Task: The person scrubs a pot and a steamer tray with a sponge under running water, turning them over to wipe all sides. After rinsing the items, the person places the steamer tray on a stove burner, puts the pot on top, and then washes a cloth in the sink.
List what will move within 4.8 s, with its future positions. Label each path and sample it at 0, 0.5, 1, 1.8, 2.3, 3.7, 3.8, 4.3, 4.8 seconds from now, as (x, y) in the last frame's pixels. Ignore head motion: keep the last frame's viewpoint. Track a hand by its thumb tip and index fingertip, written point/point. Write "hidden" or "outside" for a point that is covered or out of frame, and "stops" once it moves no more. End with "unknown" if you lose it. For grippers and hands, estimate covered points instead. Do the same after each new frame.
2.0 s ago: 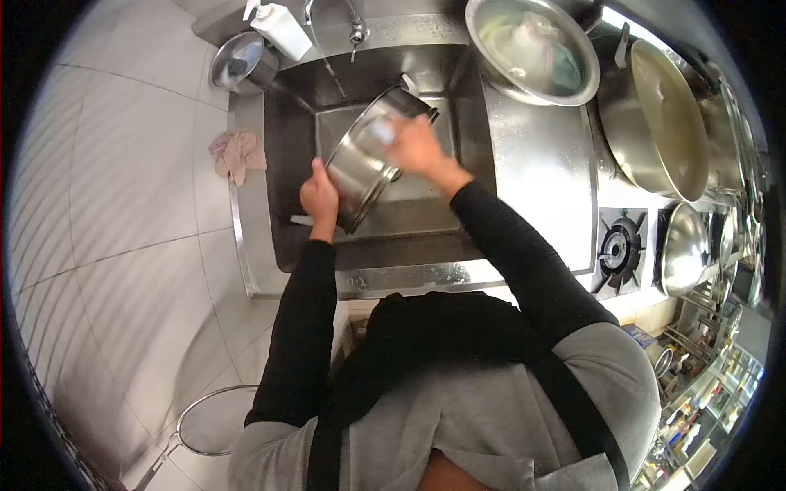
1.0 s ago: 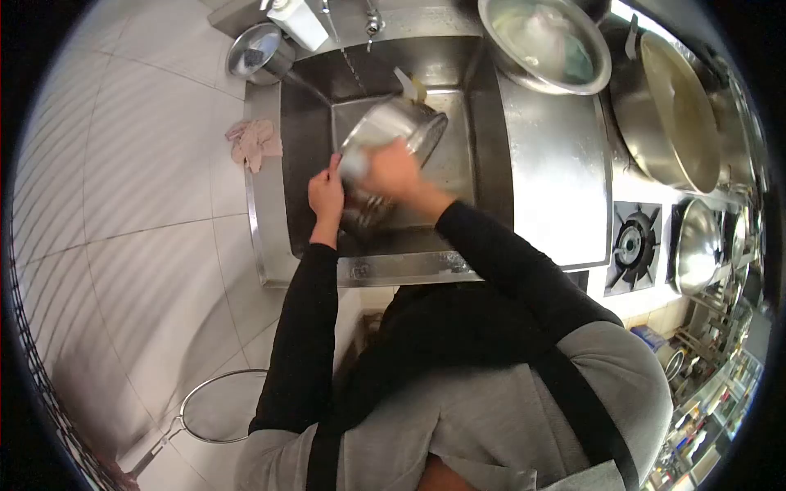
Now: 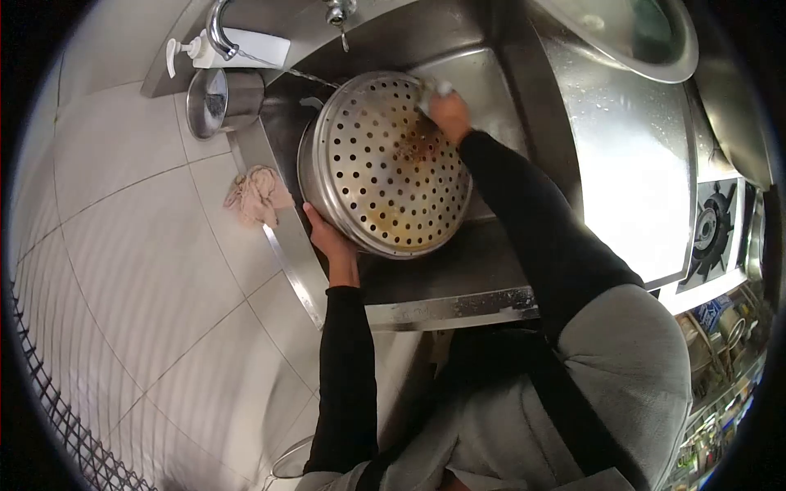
perforated steel steamer tray: (386, 164) (388, 164) (391, 165) (354, 200) (375, 215) (374, 201) (379, 203) (400, 199) (400, 196)
pale blue-green sponge: (434, 95) (448, 142) (458, 198) (369, 95) hidden (207, 112) stops
left hand: (305, 203)/(325, 199) (310, 206)/(330, 199) (316, 211)/(333, 203) (327, 190)/(293, 185) (363, 157)/(313, 142) (343, 166)/(318, 150) (358, 154)/(328, 134) (401, 143)/(365, 114) (387, 143)/(376, 122)
right hand: (420, 94)/(427, 104) (430, 132)/(437, 124) (456, 190)/(463, 185) (335, 101)/(349, 76) (294, 80)/(291, 68) (263, 100)/(270, 109) (253, 45)/(251, 61) outside/(373, 1) (266, 127)/(279, 132)

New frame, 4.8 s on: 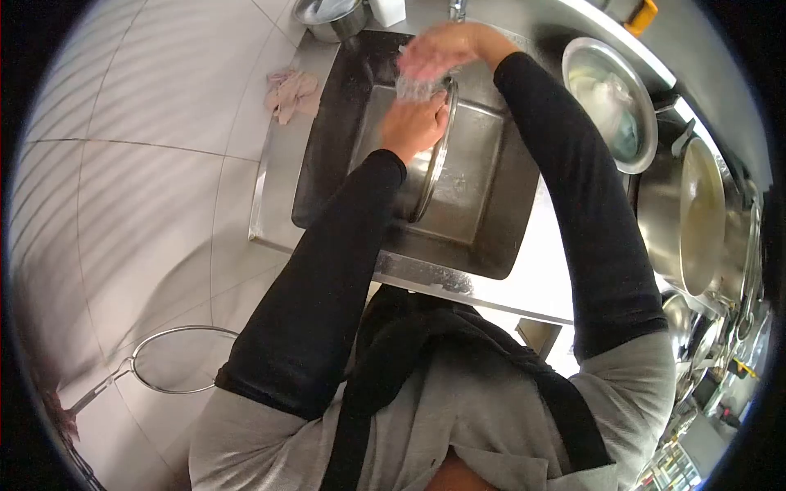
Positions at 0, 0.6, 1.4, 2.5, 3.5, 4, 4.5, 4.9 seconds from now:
perforated steel steamer tray: (420, 150) (421, 147) (417, 159) (446, 172) (410, 157) (416, 163) (441, 144) (432, 144)
left hand: (442, 111)/(440, 98) (438, 94)/(420, 72) (388, 93)/(392, 111) (452, 75)/(453, 72) (385, 103)/(389, 102) (363, 152)/(366, 166) (474, 90)/(473, 74) (420, 112)/(414, 89)
right hand: (402, 44)/(392, 55) (417, 51)/(414, 49) (427, 102)/(428, 92) (481, 151)/(493, 144) (433, 128)/(436, 116) (450, 124)/(466, 144) (388, 183)/(436, 167) (422, 200)/(433, 178)

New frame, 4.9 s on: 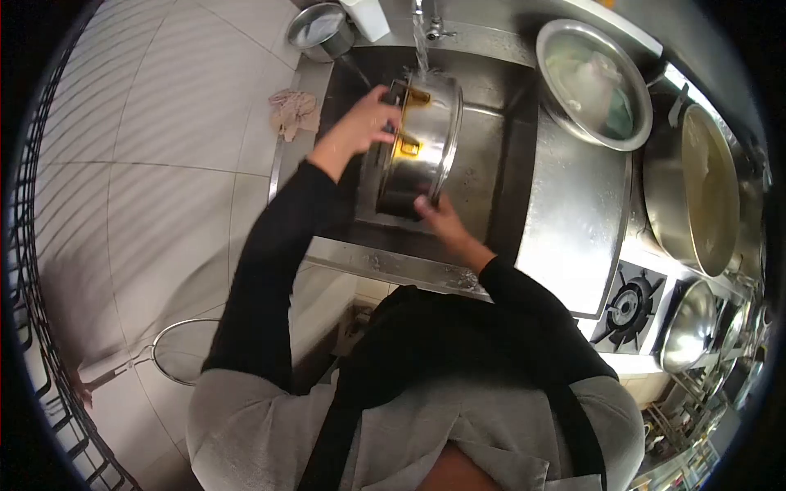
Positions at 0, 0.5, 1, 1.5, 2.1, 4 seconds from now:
perforated steel steamer tray: (420, 145) (396, 140) (409, 142) (431, 162) (397, 168) (425, 151)
left hand: (400, 116)/(396, 96) (378, 163)/(365, 148) (399, 194)/(388, 178) (425, 94)/(421, 112) (331, 182)/(332, 182) (357, 176)/(366, 166)
right hand: (417, 199)/(429, 178) (398, 71)/(404, 61) (433, 136)/(455, 127) (441, 154)/(468, 148) (413, 80)/(437, 65) (412, 65)/(397, 68)

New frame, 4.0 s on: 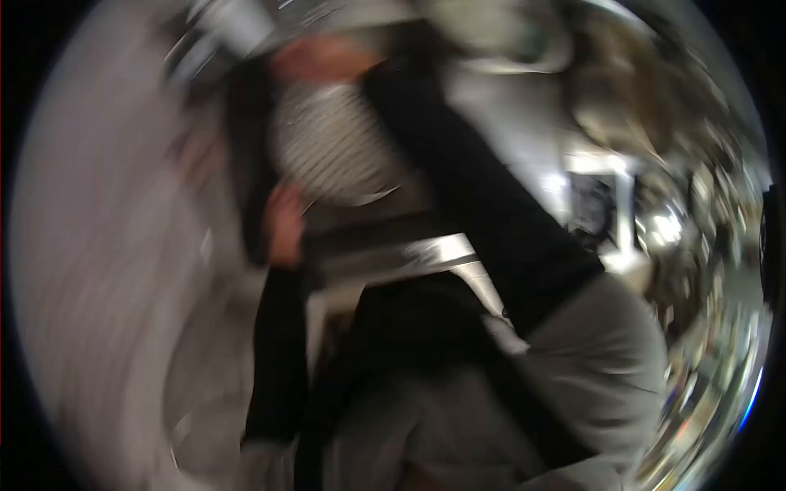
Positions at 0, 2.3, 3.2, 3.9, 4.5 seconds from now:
perforated steel steamer tray: (336, 142) hidden hidden (372, 152) (368, 155)

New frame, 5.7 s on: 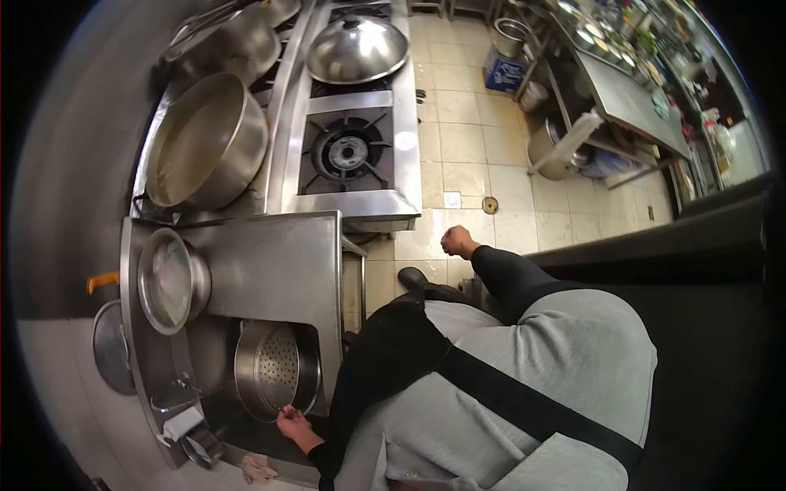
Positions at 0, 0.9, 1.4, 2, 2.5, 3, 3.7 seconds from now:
right hand: (441, 243)/(444, 242) (441, 247)/(449, 254) (443, 246)/(451, 257) (441, 242)/(449, 254) (441, 245)/(447, 251) (442, 243)/(450, 255) (341, 227)/(336, 214)

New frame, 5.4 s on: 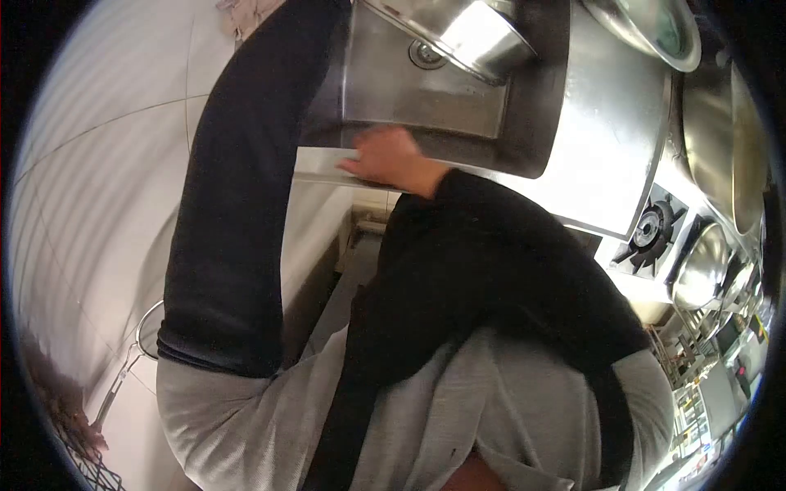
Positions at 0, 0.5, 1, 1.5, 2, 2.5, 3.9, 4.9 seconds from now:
perforated steel steamer tray: hidden (418, 20) (410, 22) (419, 39) (420, 34) (428, 38) (411, 7) outside

